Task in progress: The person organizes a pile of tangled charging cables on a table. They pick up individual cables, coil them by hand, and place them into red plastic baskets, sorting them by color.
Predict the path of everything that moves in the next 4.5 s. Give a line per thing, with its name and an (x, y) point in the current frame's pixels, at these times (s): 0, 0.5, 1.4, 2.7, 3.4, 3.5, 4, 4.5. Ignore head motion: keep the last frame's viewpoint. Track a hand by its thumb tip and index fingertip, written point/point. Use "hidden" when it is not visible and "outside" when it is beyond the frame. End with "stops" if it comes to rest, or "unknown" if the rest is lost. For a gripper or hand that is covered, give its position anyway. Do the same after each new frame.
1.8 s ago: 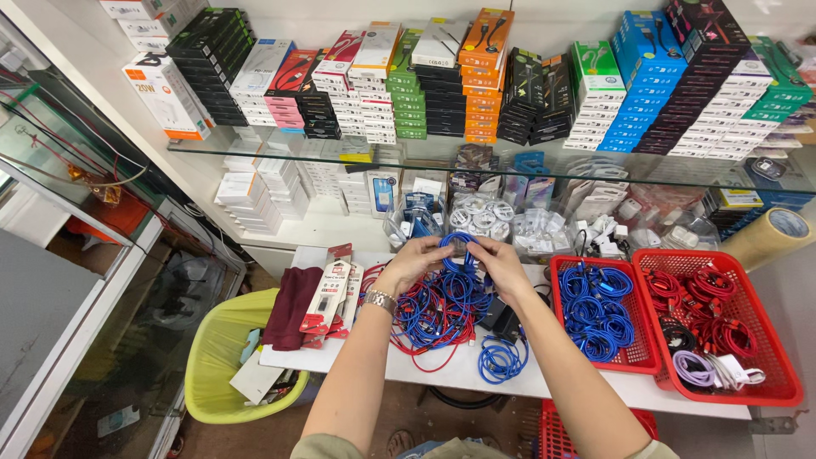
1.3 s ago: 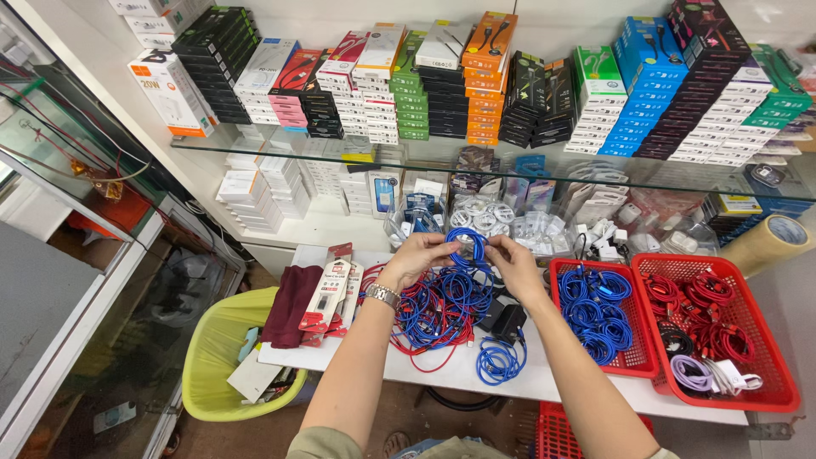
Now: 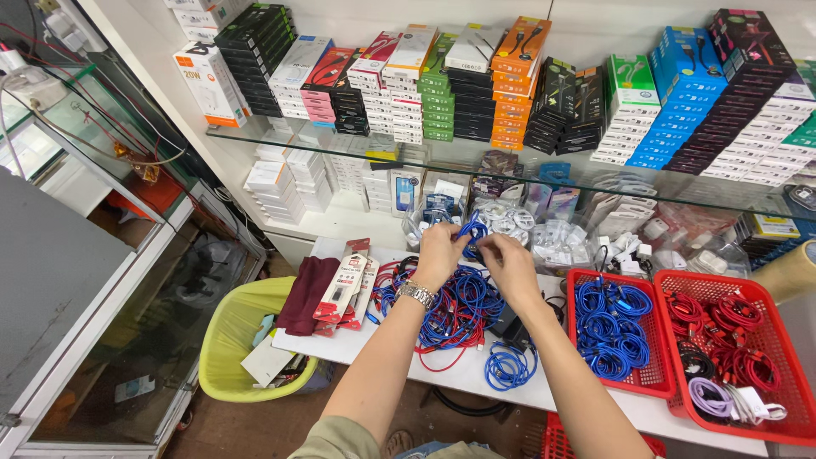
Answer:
blue charging cable: (472, 237) (513, 250) (631, 327) hidden hidden hidden hidden hidden
blue charging cable: hidden hidden hidden (471, 265) (496, 246) (488, 246) (498, 235) (501, 244)
left hand: (470, 238)/(464, 235) (509, 247)/(502, 241) (630, 337)/(627, 323) (467, 270)/(461, 256) (485, 215)/(495, 226) (463, 190)/(478, 198) (494, 248)/(493, 249) (483, 232)/(486, 231)
right hand: (481, 249)/(482, 242) (520, 270)/(534, 266) (658, 342)/(655, 337) (485, 258)/(481, 253) (485, 264)/(480, 266) (480, 283)/(480, 287) (516, 229)/(510, 245) (541, 270)/(561, 261)

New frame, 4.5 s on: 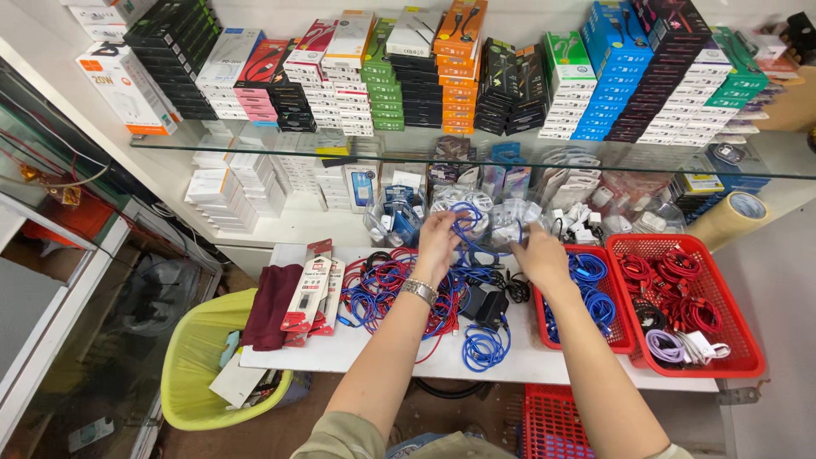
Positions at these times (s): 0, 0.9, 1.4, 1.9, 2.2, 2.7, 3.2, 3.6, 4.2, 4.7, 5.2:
blue charging cable: (469, 223) (478, 233) (473, 267) (512, 218) (501, 251) (499, 265) (526, 241) (506, 232) (532, 251) (509, 227) (506, 222)
left hand: (451, 214)/(454, 212) (436, 221)/(437, 219) (485, 233)/(483, 246) (430, 227)/(430, 226) (480, 234)/(479, 244) (502, 232)/(496, 242) (481, 225)/(473, 238) (483, 215)/(478, 217) (468, 238)/(474, 252) (471, 226)/(470, 242) (466, 229)/(477, 245)
right hand: (511, 244)/(528, 233) (524, 229)/(523, 221) (494, 252)/(503, 242) (546, 216)/(540, 216) (513, 230)/(506, 231) (522, 269)/(512, 256) (549, 253)/(535, 255) (514, 238)/(507, 244) (624, 245)/(639, 249) (523, 239)/(521, 222) (529, 231)/(517, 236)

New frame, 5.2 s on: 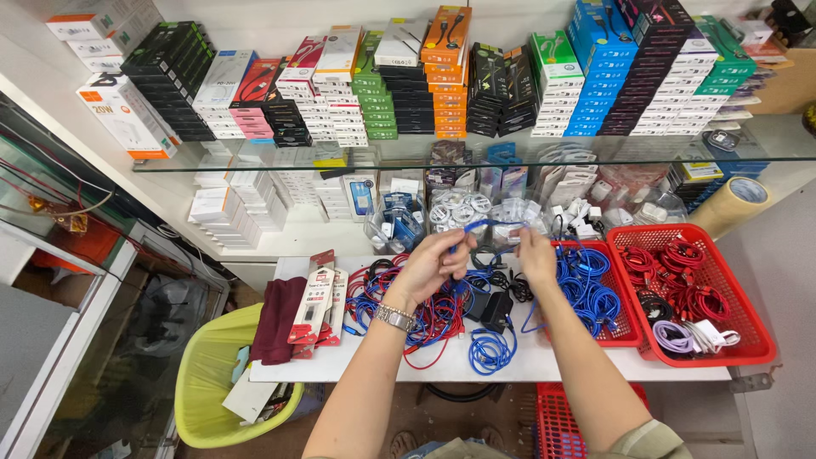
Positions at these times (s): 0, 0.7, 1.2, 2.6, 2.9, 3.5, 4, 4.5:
blue charging cable: (500, 223) (497, 218) (460, 258) (525, 188) (452, 240) (464, 252) (471, 257) (453, 273)
left hand: (459, 231)/(471, 247) (451, 237)/(455, 256) (440, 252)/(433, 263) (372, 210)/(374, 215) (433, 214)/(440, 220) (453, 236)/(459, 254) (471, 250)/(473, 273) (457, 260)/(446, 273)
right hand: (524, 230)/(514, 236) (503, 221)/(497, 222) (476, 257)/(474, 257) (571, 225)/(560, 211) (460, 240)/(455, 229) (487, 238)/(479, 241) (502, 250)/(493, 258) (464, 284)/(457, 284)

